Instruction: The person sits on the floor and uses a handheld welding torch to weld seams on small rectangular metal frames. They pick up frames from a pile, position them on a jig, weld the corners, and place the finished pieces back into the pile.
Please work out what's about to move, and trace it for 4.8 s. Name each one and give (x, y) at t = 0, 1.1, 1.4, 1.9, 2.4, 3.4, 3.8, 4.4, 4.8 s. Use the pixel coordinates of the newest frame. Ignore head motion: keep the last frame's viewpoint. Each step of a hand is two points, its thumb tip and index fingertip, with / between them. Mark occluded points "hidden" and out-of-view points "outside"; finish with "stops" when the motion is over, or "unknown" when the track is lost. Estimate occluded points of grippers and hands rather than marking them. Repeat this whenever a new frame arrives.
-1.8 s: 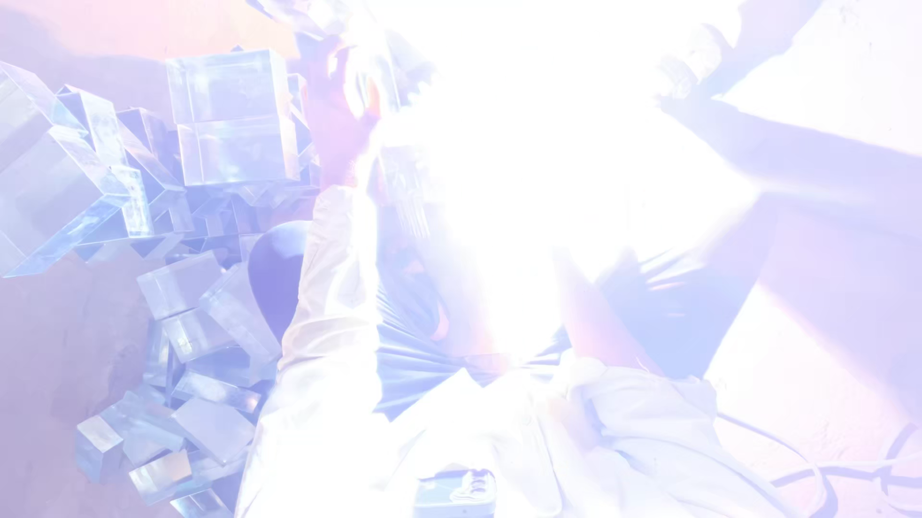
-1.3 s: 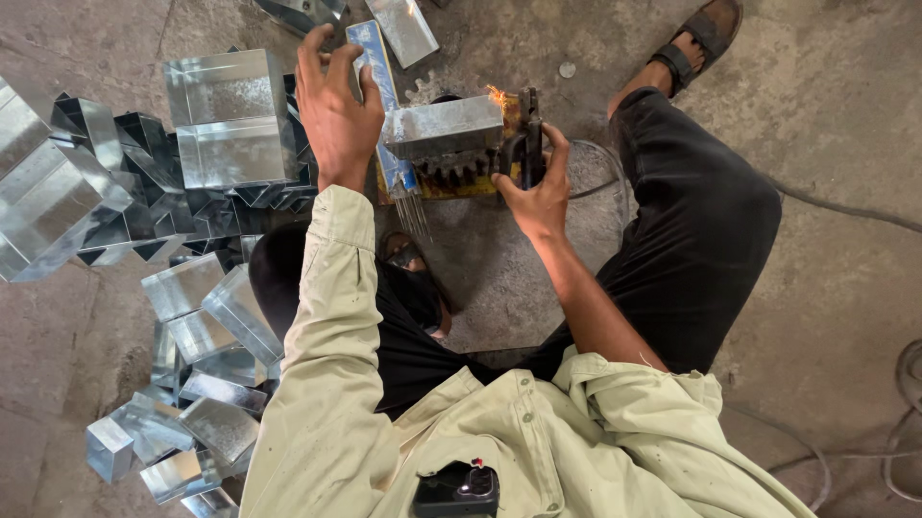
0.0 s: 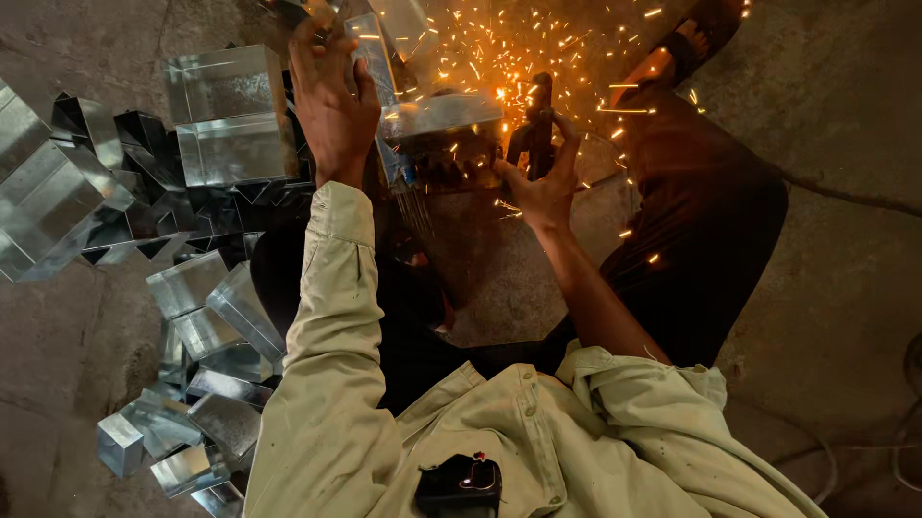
rectangular sheet-metal frame: (442, 122) (442, 122) (442, 122) (442, 122) (445, 84) (420, 81) stops
black welding electrode holder: (536, 127) (526, 133) (524, 132) (538, 126) (540, 123) (514, 128) stops
left hand: (359, 63)/(352, 44) (355, 60)/(348, 43) (355, 61)/(349, 43) (381, 69)/(372, 42) (449, 113)/(420, 86) (426, 84)/(425, 105) (428, 85)/(426, 104) stops
right hand: (502, 164)/(555, 116) (499, 168)/(540, 118) (495, 169)/(540, 117) (502, 159)/(553, 112) (508, 156)/(559, 112) (485, 165)/(525, 107) stops

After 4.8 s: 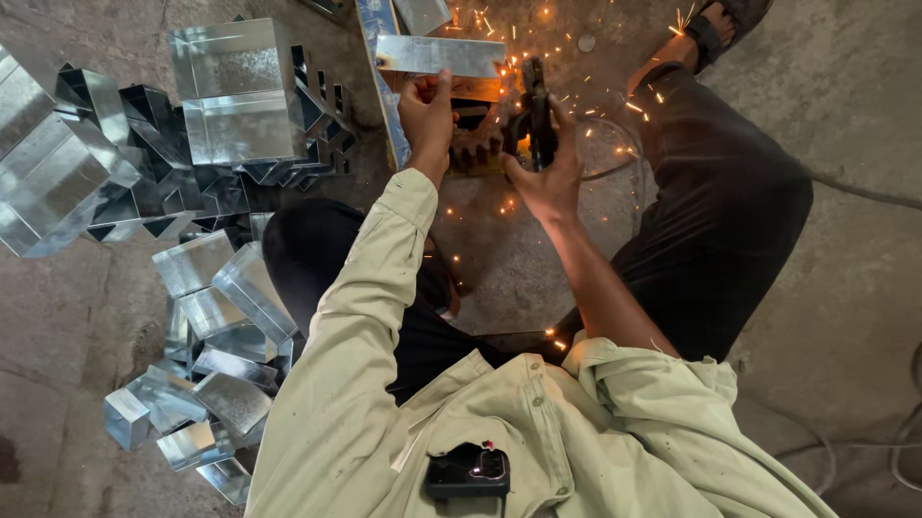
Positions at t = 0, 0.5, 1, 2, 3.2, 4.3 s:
rectangular sheet-metal frame: (439, 65) (441, 66) (436, 64) (443, 73) (461, 108) (449, 77)
black welding electrode holder: (536, 115) (531, 118) (529, 118) (553, 107) (534, 119) (549, 123)
left hand: (446, 71)/(443, 86) (446, 70)/(443, 87) (445, 75)/(441, 85) (447, 109)/(456, 92) (410, 46)/(409, 25) (462, 81)/(440, 76)
right hand: (505, 155)/(551, 95) (502, 156)/(546, 97) (500, 156)/(537, 104) (516, 139)/(572, 92) (508, 161)/(547, 103) (515, 158)/(571, 106)

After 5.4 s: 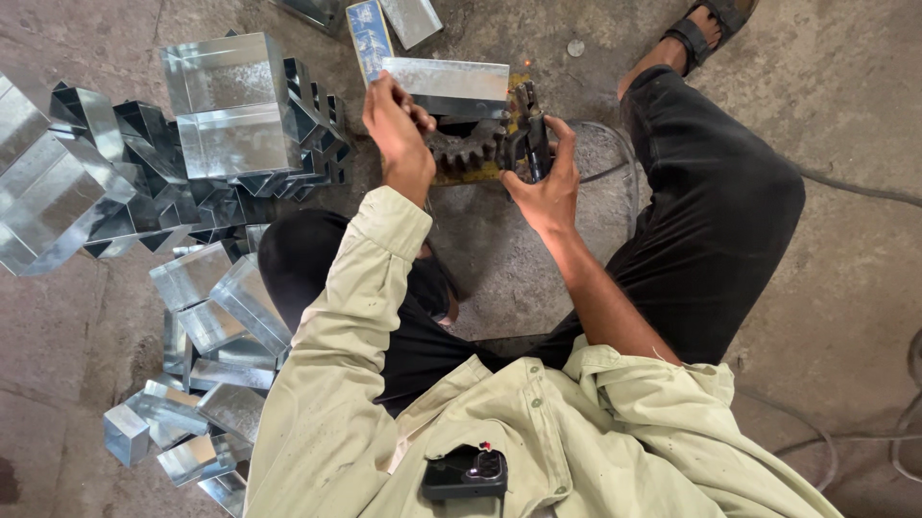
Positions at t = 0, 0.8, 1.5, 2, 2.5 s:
rectangular sheet-metal frame: (445, 86) (443, 90) (432, 101) (426, 98) (217, 22)
left hand: (381, 75)/(395, 97) (369, 75)/(384, 96) (398, 102)/(411, 121) (429, 99)/(435, 106) outside

